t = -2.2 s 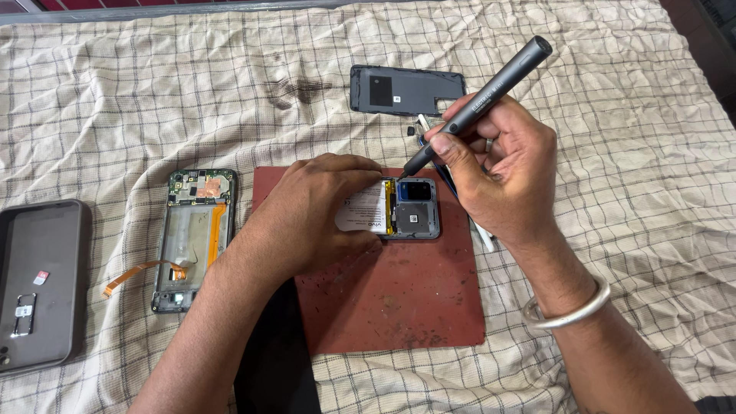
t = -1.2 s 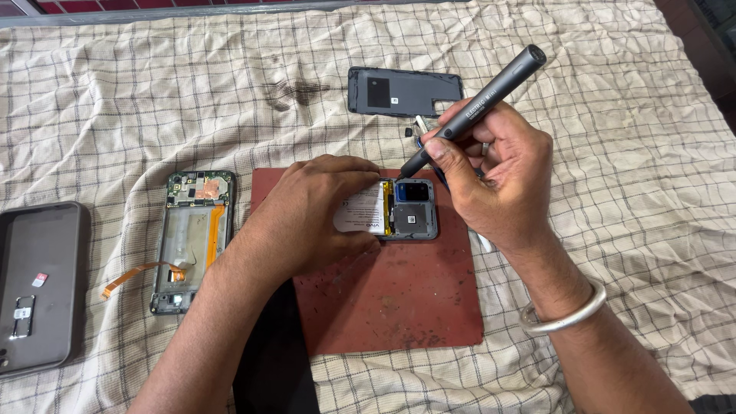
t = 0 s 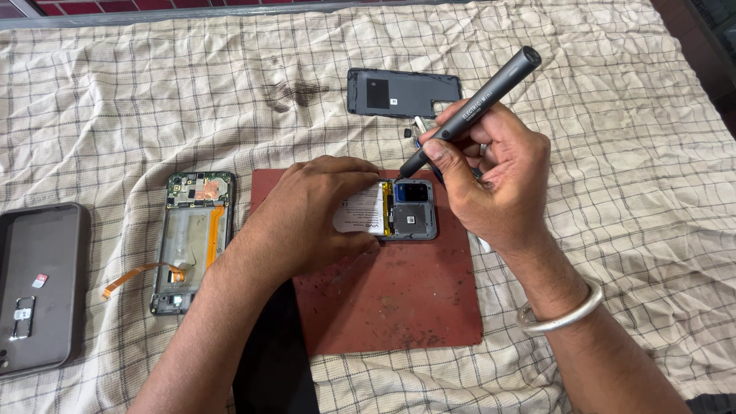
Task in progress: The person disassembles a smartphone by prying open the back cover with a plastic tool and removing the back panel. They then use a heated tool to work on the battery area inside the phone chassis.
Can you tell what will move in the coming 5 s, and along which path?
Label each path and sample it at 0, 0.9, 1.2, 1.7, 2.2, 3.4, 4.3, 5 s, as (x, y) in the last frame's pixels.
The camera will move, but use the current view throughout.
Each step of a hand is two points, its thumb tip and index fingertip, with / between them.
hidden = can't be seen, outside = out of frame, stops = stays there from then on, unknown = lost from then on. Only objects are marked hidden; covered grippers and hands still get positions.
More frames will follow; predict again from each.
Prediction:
dark grey electric screwdriver: (467, 114) (471, 116) (469, 115) (498, 109) (489, 125) (448, 197) (505, 141) (524, 112)
opened smartphone with white battery: (366, 209) (366, 210) (366, 210) (365, 209) (366, 210) (387, 229) (377, 217) (368, 199)
left hand: (372, 245)/(381, 177) (372, 245)/(379, 179) (372, 244)/(379, 178) (368, 255)/(377, 156) (321, 260)/(319, 147) (315, 188)/(310, 158) (406, 239)/(370, 183) (401, 245)/(401, 159)
right hand: (432, 139)/(441, 121) (433, 138)/(442, 125) (435, 139)/(441, 123) (457, 130)/(474, 112) (469, 137)/(470, 138) (436, 196)/(436, 205) (507, 138)/(492, 144) (490, 134)/(496, 120)

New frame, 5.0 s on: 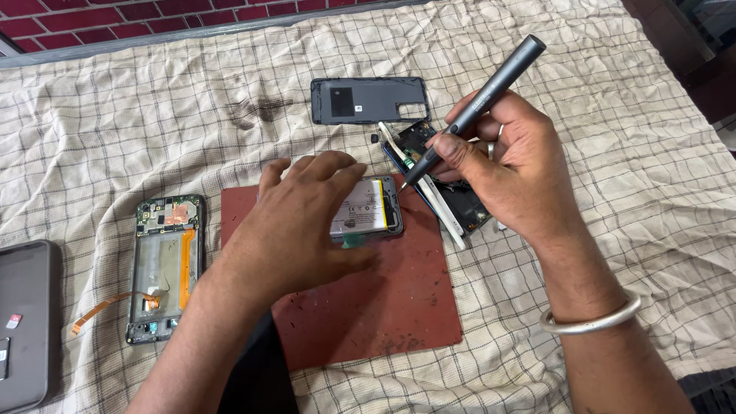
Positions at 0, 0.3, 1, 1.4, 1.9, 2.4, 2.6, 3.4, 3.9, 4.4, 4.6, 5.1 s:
dark grey electric screwdriver: (471, 113) (473, 112) (454, 119) (444, 122) (424, 109) (426, 110) (427, 113) (431, 114) (433, 117) (460, 118) (451, 128) (442, 131)
left hand: (371, 252)/(362, 168) (357, 239)/(358, 185) stops
right hand: (441, 137)/(447, 123) (441, 138)/(448, 117) (420, 142)/(426, 127) (410, 146)/(416, 130) (392, 141)/(398, 124) (396, 142)/(402, 126) (397, 145)/(402, 128) (400, 145)/(404, 128) (403, 146)/(406, 125) (422, 143)/(429, 126) (418, 153)/(427, 139) (411, 156)/(421, 140)

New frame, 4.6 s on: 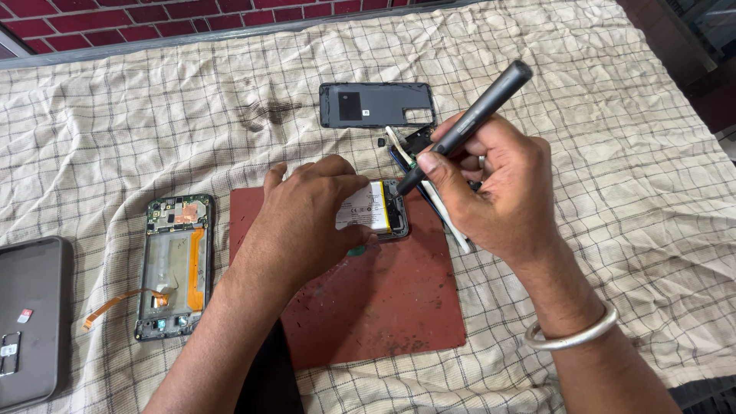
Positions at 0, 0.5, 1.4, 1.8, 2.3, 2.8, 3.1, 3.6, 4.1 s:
dark grey electric screwdriver: (461, 130) (452, 132) (439, 145) (446, 140) (449, 139) (449, 140) (448, 139) (450, 137) (460, 136)
right hand: (428, 154)/(437, 140) (420, 157)/(431, 142) (410, 173)/(410, 158) (414, 168)/(421, 151) (415, 167)/(423, 151) (415, 167)/(421, 151) (414, 167)/(422, 151) (421, 159)/(429, 145) (432, 161)/(437, 146)

